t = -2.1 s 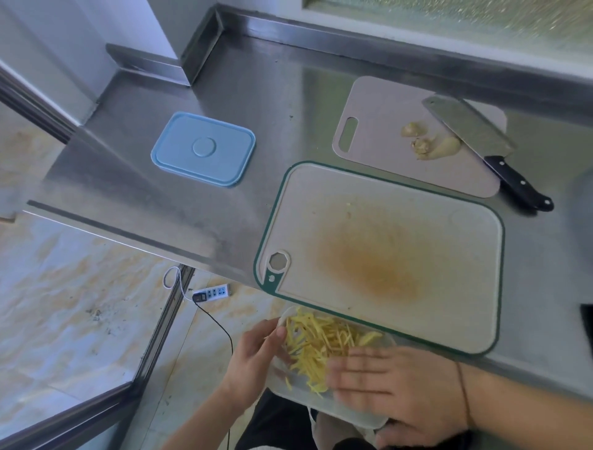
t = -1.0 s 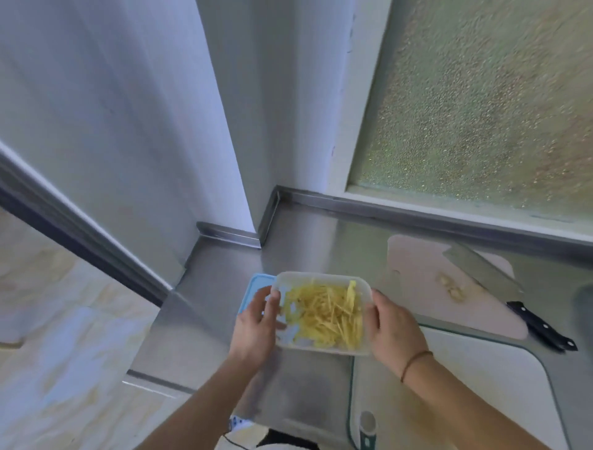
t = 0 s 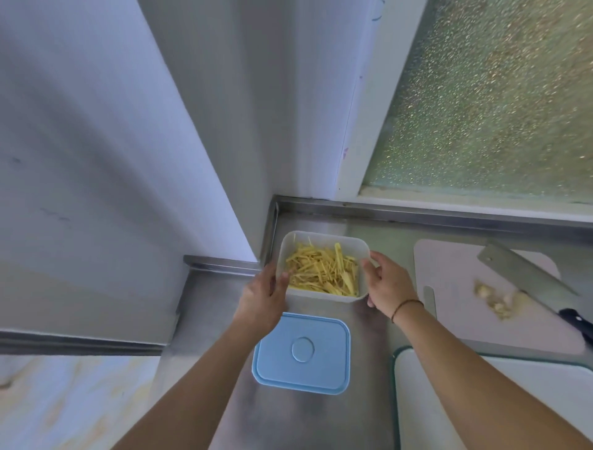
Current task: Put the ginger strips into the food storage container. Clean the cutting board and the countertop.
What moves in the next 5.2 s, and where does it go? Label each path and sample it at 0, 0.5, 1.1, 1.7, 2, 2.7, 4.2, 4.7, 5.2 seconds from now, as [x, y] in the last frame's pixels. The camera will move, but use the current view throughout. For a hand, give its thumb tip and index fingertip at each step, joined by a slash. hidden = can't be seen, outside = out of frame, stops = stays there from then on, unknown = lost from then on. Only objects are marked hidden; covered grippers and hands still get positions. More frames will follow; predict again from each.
clear plastic food container: [323, 266] [334, 273] [334, 273] hidden hidden [341, 293] [322, 265] [311, 249] [311, 249]
blue container lid: [302, 352] [312, 353] [333, 252] [323, 260] [323, 260] [333, 265] [320, 235] [318, 222] [318, 222]
left hand: [284, 271]/[282, 267] [271, 332]/[273, 323] [284, 260]/[281, 250] [278, 274]/[284, 270] [278, 278]/[280, 273] [288, 239]/[297, 249] [313, 275]/[317, 246] [348, 295]/[343, 269] [449, 355]/[429, 344]
right hand: [363, 254]/[364, 254] [350, 352]/[346, 345] [368, 282]/[374, 266] [361, 280]/[366, 265] [363, 279]/[365, 266] [373, 234]/[374, 250] [341, 258]/[350, 238] [411, 285]/[416, 260] outside

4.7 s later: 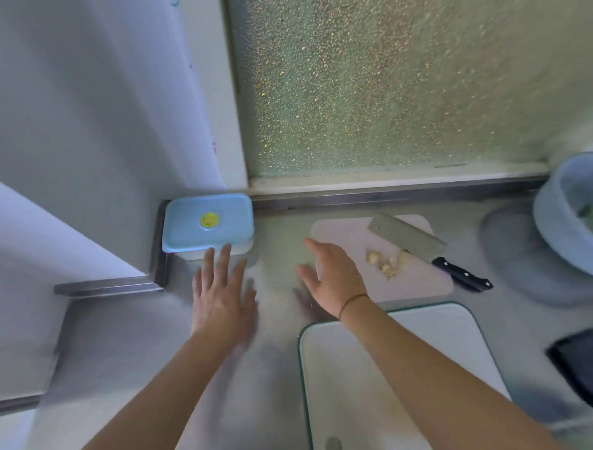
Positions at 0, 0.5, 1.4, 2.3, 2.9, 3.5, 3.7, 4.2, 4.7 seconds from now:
ginger scraps: [386, 264] [386, 264] [398, 264] hidden hidden [420, 398] stops
black-handled cleaver: [419, 244] [419, 244] [435, 236] [420, 259] [424, 251] [428, 243] [410, 243] [406, 261] [439, 340]
left hand: [248, 288]/[241, 264] [345, 322]/[332, 316] [402, 265]/[372, 241] [433, 259]/[403, 238] [438, 395]/[446, 366] [363, 307]/[344, 285] [365, 296]/[353, 284] [398, 281]/[373, 254] [392, 348]/[392, 346]
right hand: [302, 265]/[307, 240] [463, 299]/[469, 285] [472, 262]/[465, 265] [459, 277]/[457, 286] unknown

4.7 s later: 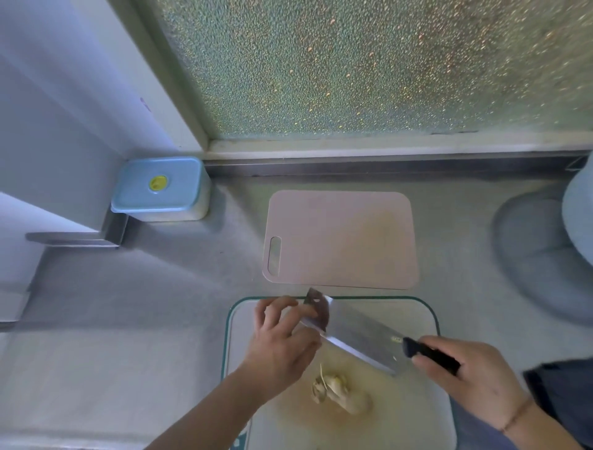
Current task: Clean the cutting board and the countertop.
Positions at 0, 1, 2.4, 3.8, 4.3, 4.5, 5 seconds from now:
ginger scraps: [339, 392] [339, 392] outside hidden hidden hidden hidden
black-handled cleaver: [364, 338] [353, 225] stops
green-rimmed white cutting board: [338, 379] [331, 375] outside outside outside outside outside
left hand: [319, 336]/[317, 334] [220, 382]/[225, 362] outside outside outside outside outside
right hand: [418, 356]/[414, 342] [418, 375]/[446, 369] outside outside outside outside outside

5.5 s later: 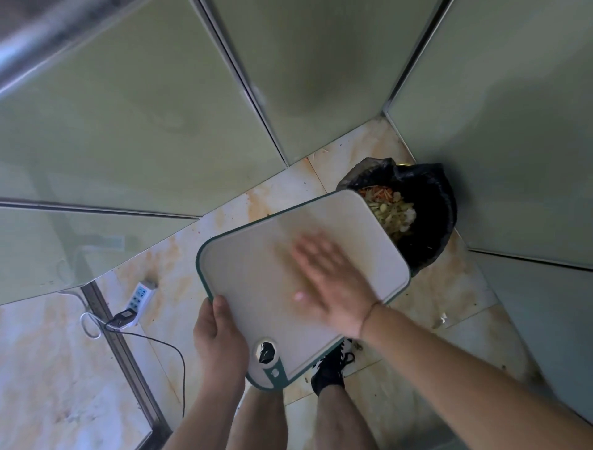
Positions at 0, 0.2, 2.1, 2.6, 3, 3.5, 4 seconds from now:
right hand: [294, 288]/[295, 244] [246, 327]/[232, 277] unknown

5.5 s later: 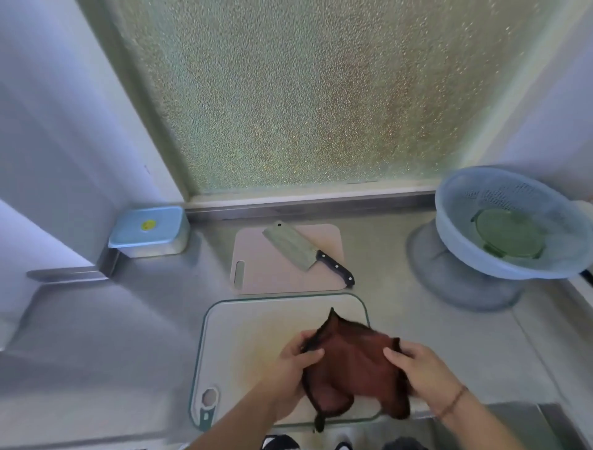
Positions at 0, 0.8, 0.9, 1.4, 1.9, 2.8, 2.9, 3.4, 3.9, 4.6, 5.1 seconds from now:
dark cleaning cloth: [355, 366] [241, 323] [243, 320] [344, 311] [253, 323] [352, 355] [388, 350] [282, 388] [201, 320] [299, 294] [383, 318]
left hand: [331, 360]/[329, 342] [190, 388]/[194, 376] [194, 391]/[194, 373] [204, 397]/[206, 366] [208, 400]/[204, 359] stops
right hand: [385, 352]/[376, 352] [196, 376]/[219, 347] [207, 367]/[220, 345] [322, 318]/[334, 325] [237, 342]/[239, 325] [348, 372]/[345, 356] [380, 365]/[380, 352] [280, 412]/[270, 390] [202, 336]/[198, 323] [290, 303]/[296, 293] [373, 324]/[380, 321]

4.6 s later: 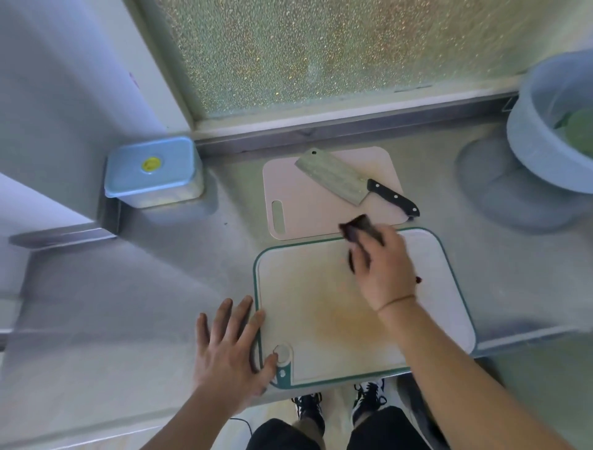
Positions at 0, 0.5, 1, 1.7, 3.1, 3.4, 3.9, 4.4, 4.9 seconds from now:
dark cleaning cloth: [360, 234] [455, 251] [316, 345] [434, 231] [398, 229] [276, 194] [284, 214] [350, 181] [434, 212]
left hand: [273, 357]/[257, 317] [273, 356]/[259, 314] [272, 353]/[259, 315] [271, 313]/[263, 306] [282, 237]/[269, 200] [284, 230]/[261, 192] [285, 226]/[264, 190] [286, 227]/[270, 191] [281, 226]/[273, 197]
right hand: [358, 245]/[359, 233] [452, 259]/[452, 254] [324, 372]/[314, 352] [408, 204]/[421, 187] [378, 222]/[380, 209] [277, 207]/[276, 193] [290, 224]/[287, 210] [354, 196]/[350, 181] [444, 221]/[438, 213]

